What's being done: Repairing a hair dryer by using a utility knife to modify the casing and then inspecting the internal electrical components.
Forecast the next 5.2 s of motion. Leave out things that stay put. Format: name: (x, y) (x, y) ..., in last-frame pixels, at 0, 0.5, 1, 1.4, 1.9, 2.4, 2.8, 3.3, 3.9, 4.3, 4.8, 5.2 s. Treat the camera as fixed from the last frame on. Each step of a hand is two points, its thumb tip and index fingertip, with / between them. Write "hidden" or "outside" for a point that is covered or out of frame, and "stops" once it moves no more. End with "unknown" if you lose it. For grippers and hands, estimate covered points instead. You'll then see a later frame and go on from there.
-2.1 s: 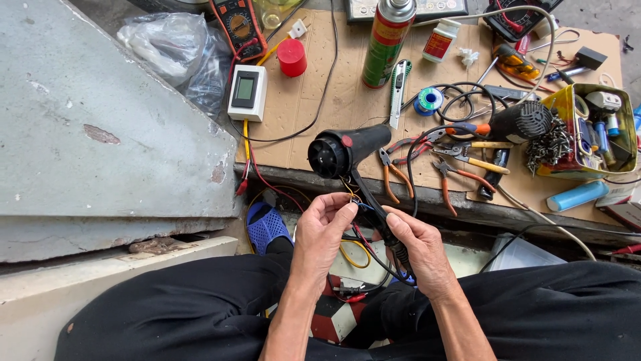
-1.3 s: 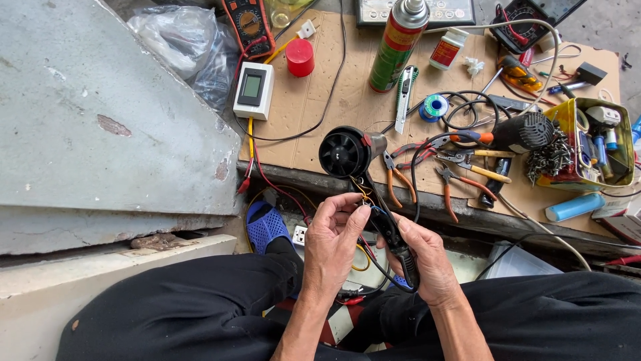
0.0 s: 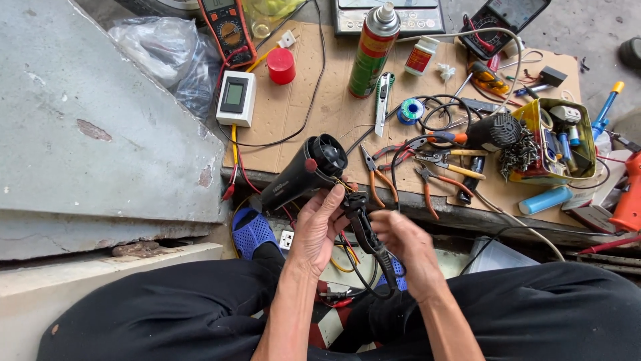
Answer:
black hair dryer with opened handle: (320, 174) (336, 190) (341, 192) (343, 193) (341, 191) (340, 188) (341, 187) (342, 189) (334, 192) (330, 196) stops
left hand: (340, 193)/(346, 183) (366, 203)/(359, 191) (372, 209)/(363, 204) (373, 210)/(365, 206) (368, 211)/(360, 210) (367, 207)/(360, 194) (366, 208)/(357, 193) (368, 208)/(361, 201) (364, 204)/(359, 204) (363, 211)/(355, 208) (357, 209)/(347, 210) (358, 211)/(348, 210)
right hand: (396, 217)/(373, 217) (388, 222)/(392, 197) (389, 219)/(389, 201) (387, 225)/(389, 205) (391, 225)/(390, 208) (397, 211)/(387, 202) (398, 208)/(384, 204) (393, 202)/(382, 210) (385, 199)/(380, 215) (379, 201)/(376, 216) (365, 216)/(370, 193) (362, 220)/(363, 197)

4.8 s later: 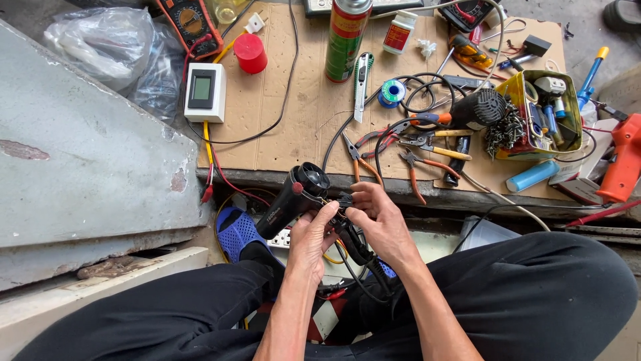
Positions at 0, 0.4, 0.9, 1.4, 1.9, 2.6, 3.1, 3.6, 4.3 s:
black hair dryer with opened handle: (303, 194) (306, 193) (307, 193) (307, 191) (307, 191) (311, 189) (311, 185) (314, 185) (323, 185)
left hand: (339, 205)/(330, 206) (340, 207)/(331, 206) (342, 208)/(332, 207) (343, 206)/(334, 202) (343, 206)/(333, 200) (330, 201)/(336, 201) (327, 198)/(332, 202) (327, 200)/(333, 201) (341, 220)/(337, 199)
right hand: (347, 212)/(352, 187) (345, 217)/(345, 192) (347, 218)/(345, 195) (349, 215)/(363, 186) (348, 213)/(353, 191) (350, 211)/(357, 192) (345, 217)/(347, 199) (348, 225)/(343, 210) (354, 227)/(351, 213)

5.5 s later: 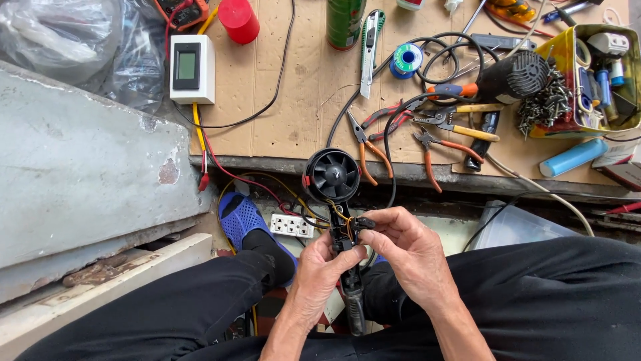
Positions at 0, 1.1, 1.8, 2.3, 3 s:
black hair dryer with opened handle: (334, 191) (342, 187) stops
left hand: (359, 251)/(361, 235) (350, 258)/(339, 239) (353, 258)/(342, 240) (352, 256)/(343, 242) (358, 258)/(356, 244)
right hand: (366, 239)/(364, 220) (359, 253)/(354, 236) (362, 252)/(356, 232) (360, 249)/(354, 228) (360, 239)/(360, 210)

